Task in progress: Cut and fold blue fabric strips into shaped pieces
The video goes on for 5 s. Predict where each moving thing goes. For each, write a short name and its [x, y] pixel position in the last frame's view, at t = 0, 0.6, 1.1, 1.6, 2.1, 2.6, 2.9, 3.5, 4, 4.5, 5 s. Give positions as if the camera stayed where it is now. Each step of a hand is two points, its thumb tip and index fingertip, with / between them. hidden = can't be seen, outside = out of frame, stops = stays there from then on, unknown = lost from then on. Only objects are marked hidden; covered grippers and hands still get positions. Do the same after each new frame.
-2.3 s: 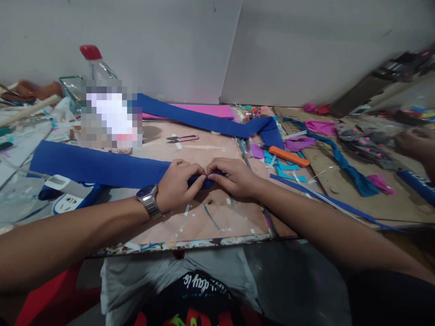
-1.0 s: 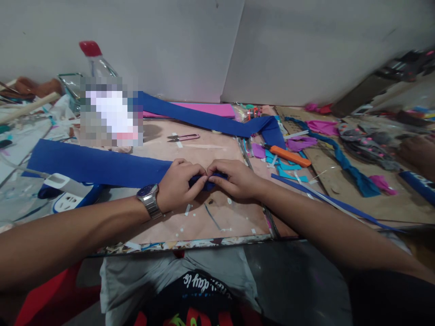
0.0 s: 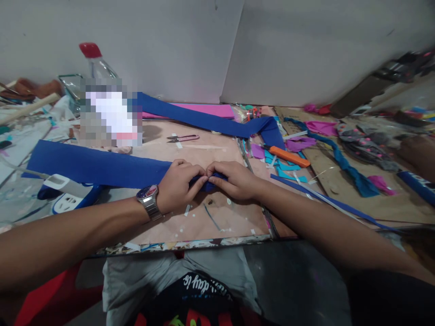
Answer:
left hand: [208, 178]/[206, 180] [207, 177]/[206, 180] [207, 177]/[206, 179] [206, 177]/[204, 181] [205, 181]/[205, 183] [209, 174]/[209, 177] [214, 168]/[212, 171] [211, 171]/[209, 173] [213, 168]/[211, 172] [215, 165]/[212, 171] [211, 167]/[209, 171]
right hand: [210, 180]/[207, 180] [209, 179]/[208, 179] [210, 179]/[209, 179] [210, 180]/[207, 180] [208, 183]/[208, 182] [212, 174]/[212, 175] [216, 168]/[217, 170] [214, 170]/[215, 171] [216, 167]/[217, 169] [216, 164]/[217, 166] [215, 166]/[215, 169]

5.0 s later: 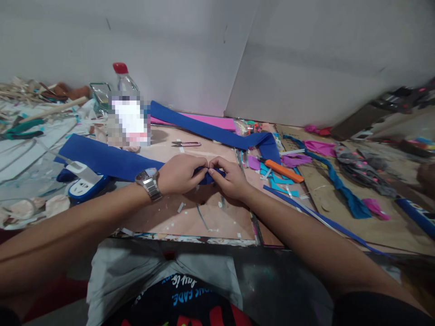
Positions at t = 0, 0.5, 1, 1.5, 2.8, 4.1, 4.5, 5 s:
wide blue fabric strip: [130, 167] [130, 166] [130, 166] [129, 167] [126, 171] [128, 173] [134, 176] [134, 178]
left hand: [206, 170]/[204, 174] [200, 180]/[198, 183] [200, 178]/[199, 182] [199, 176]/[198, 180] [192, 167]/[189, 173] [194, 167]/[192, 168] [170, 138]/[168, 143] [170, 140]/[169, 144]
right hand: [209, 170]/[210, 172] [205, 179]/[205, 179] [204, 181]/[205, 182] [204, 178]/[205, 180] [211, 177]/[205, 177] [204, 174]/[203, 174] stops

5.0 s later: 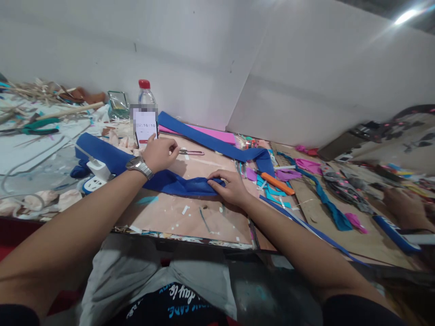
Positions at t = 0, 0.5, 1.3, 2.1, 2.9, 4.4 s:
wide blue fabric strip: [145, 178] [142, 171] [141, 172] stops
left hand: [180, 148]/[178, 151] [209, 187]/[202, 187] [207, 179]/[205, 184] [206, 173]/[201, 181] [205, 180]/[199, 188] [203, 181]/[202, 187]
right hand: [209, 181]/[207, 180] [208, 182]/[206, 181] [209, 180]/[208, 183] [220, 171]/[216, 183] [208, 181]/[209, 182] [207, 183]/[207, 183]

